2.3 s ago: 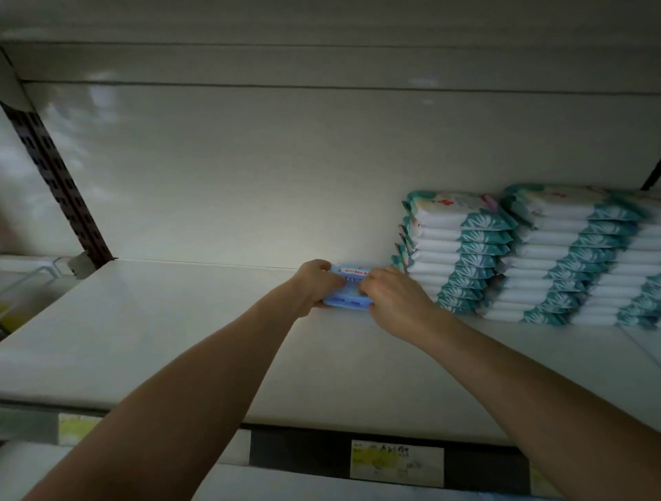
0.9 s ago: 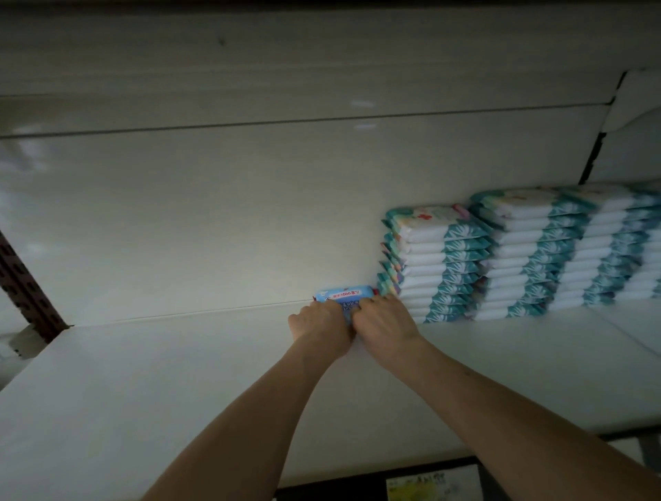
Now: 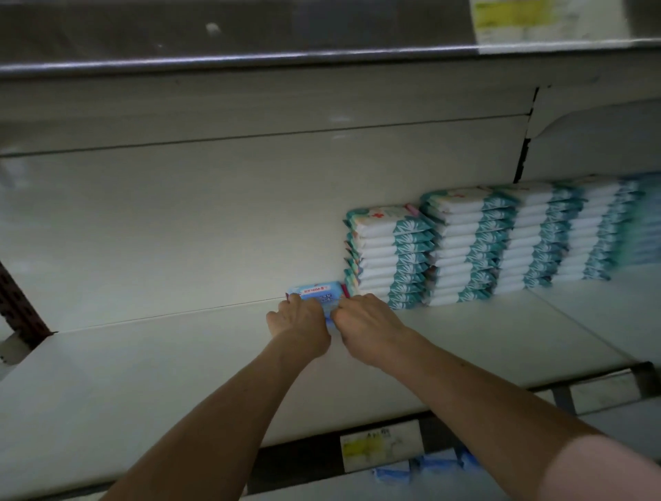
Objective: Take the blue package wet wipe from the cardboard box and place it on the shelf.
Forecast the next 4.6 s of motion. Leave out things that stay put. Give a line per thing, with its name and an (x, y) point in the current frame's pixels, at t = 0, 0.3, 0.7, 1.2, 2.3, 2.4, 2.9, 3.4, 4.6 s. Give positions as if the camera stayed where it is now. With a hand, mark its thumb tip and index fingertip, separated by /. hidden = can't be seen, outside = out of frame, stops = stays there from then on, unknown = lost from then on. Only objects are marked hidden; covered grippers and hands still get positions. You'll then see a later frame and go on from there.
left hand: (322, 327)/(312, 304) (374, 341)/(364, 318) (475, 385)/(457, 356) outside/(597, 451) unknown
right hand: (344, 318)/(334, 311) (403, 330)/(396, 329) (520, 382)/(550, 403) outside unknown

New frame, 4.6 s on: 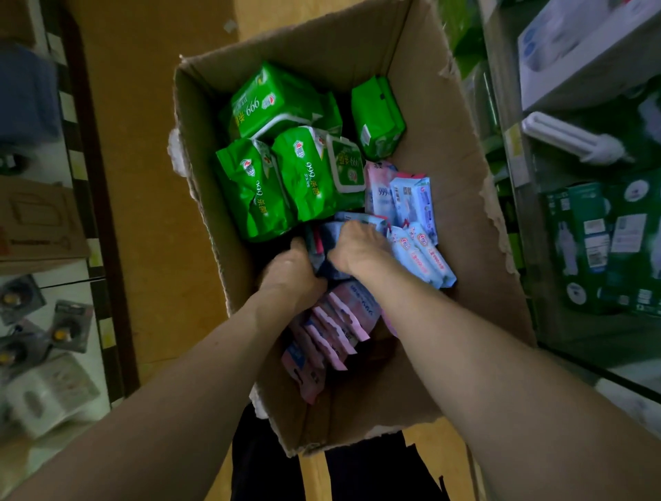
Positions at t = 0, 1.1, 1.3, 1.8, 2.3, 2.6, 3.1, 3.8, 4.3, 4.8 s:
blue wet wipe pack: (330, 246) (258, 303) outside hidden hidden hidden hidden hidden hidden hidden
blue wet wipe pack: (312, 249) (169, 334) outside hidden hidden hidden hidden hidden hidden hidden
left hand: (324, 275)/(301, 248) (106, 379)/(130, 360) outside unknown
right hand: (339, 248)/(348, 232) (232, 296)/(243, 291) outside unknown

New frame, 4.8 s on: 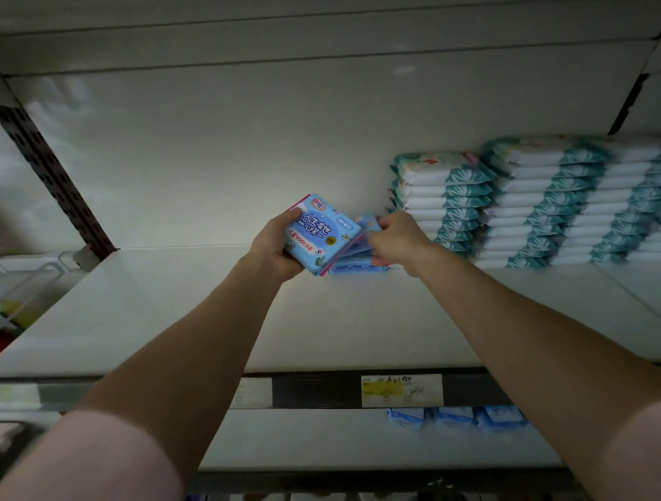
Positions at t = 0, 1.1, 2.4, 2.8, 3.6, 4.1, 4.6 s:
blue wet wipe pack: (359, 239) hidden (355, 255) stops
blue wet wipe pack: (320, 233) (307, 243) (354, 226) (355, 227) (356, 228) (355, 234) (355, 234)
left hand: (312, 215)/(316, 218) (293, 218)/(317, 227) (336, 232)/(331, 220) (337, 263)/(336, 215) (331, 260)/(327, 231) (395, 334)/(391, 312) outside
right hand: (373, 240)/(364, 238) (323, 248)/(316, 245) (387, 229)/(380, 224) (382, 248)/(375, 217) (390, 249)/(382, 239) (441, 345)/(442, 336) outside

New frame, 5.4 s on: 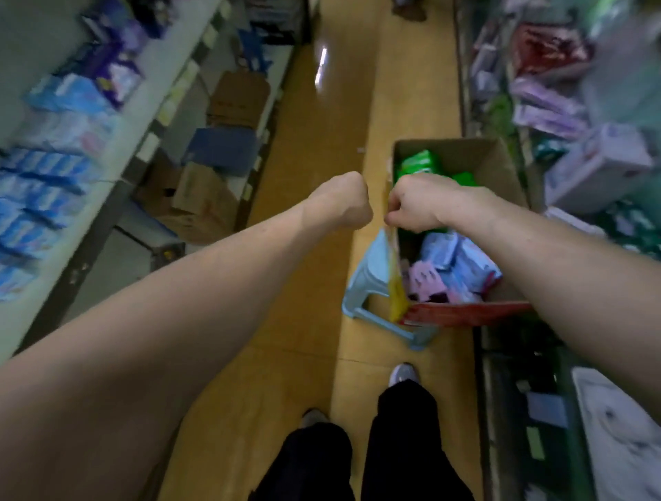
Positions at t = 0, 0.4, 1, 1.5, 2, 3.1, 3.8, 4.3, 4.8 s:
blue wet wipe pack: hidden hidden hidden hidden hidden (433, 192) (33, 181) outside outside
blue wet wipe pack: (439, 249) (439, 249) (439, 247) (435, 252) (434, 234) (380, 197) outside outside outside
left hand: (362, 205)/(362, 204) (461, 222)/(456, 228) (433, 243)/(430, 243) (433, 251)/(420, 242) (437, 234)/(428, 232) (386, 184)/(378, 188) outside outside outside
right hand: (389, 216)/(393, 220) (496, 223)/(498, 232) (457, 236)/(453, 228) (442, 240)/(449, 231) (461, 220)/(461, 227) (425, 181)/(445, 180) outside/(29, 161) outside outside

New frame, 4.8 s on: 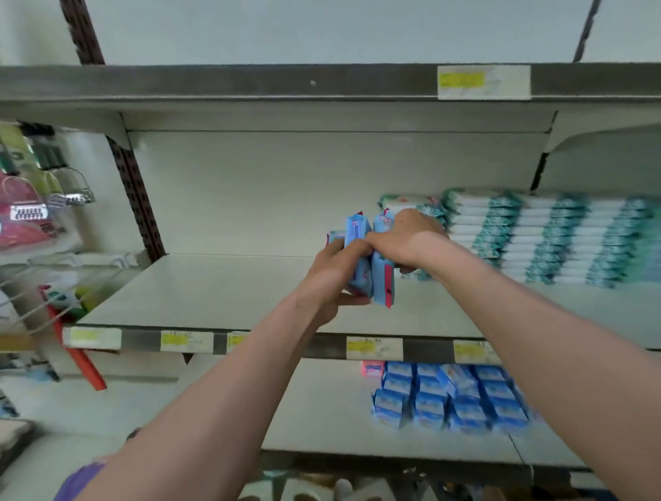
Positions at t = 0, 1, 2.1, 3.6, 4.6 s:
blue wet wipe pack: (383, 262) (338, 231) (348, 229) (349, 244) (349, 244)
blue wet wipe pack: (358, 255) (308, 229) (307, 221) (336, 217) (346, 225)
left hand: (370, 251)/(375, 248) (317, 220)/(318, 225) (301, 223)/(310, 220) (316, 211)/(323, 210) (336, 239)/(333, 210)
right hand: (368, 237)/(385, 249) (351, 240)/(353, 221) (358, 234)/(360, 227) (346, 233)/(351, 215) (362, 240)/(360, 220)

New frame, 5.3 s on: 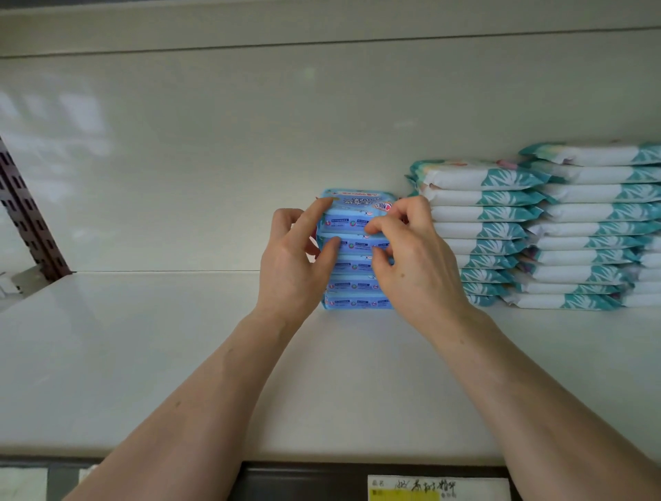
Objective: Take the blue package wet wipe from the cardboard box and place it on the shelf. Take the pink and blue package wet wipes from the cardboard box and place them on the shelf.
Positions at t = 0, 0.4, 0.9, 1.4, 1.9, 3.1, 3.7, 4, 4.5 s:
blue wet wipe pack: (356, 211) (356, 209) (369, 234) (369, 234) (369, 234) hidden hidden hidden hidden
left hand: (332, 238)/(327, 194) (331, 242)/(321, 196) (388, 364)/(383, 319) outside unknown
right hand: (377, 248)/(370, 231) (380, 250)/(371, 232) (445, 356)/(432, 342) outside unknown

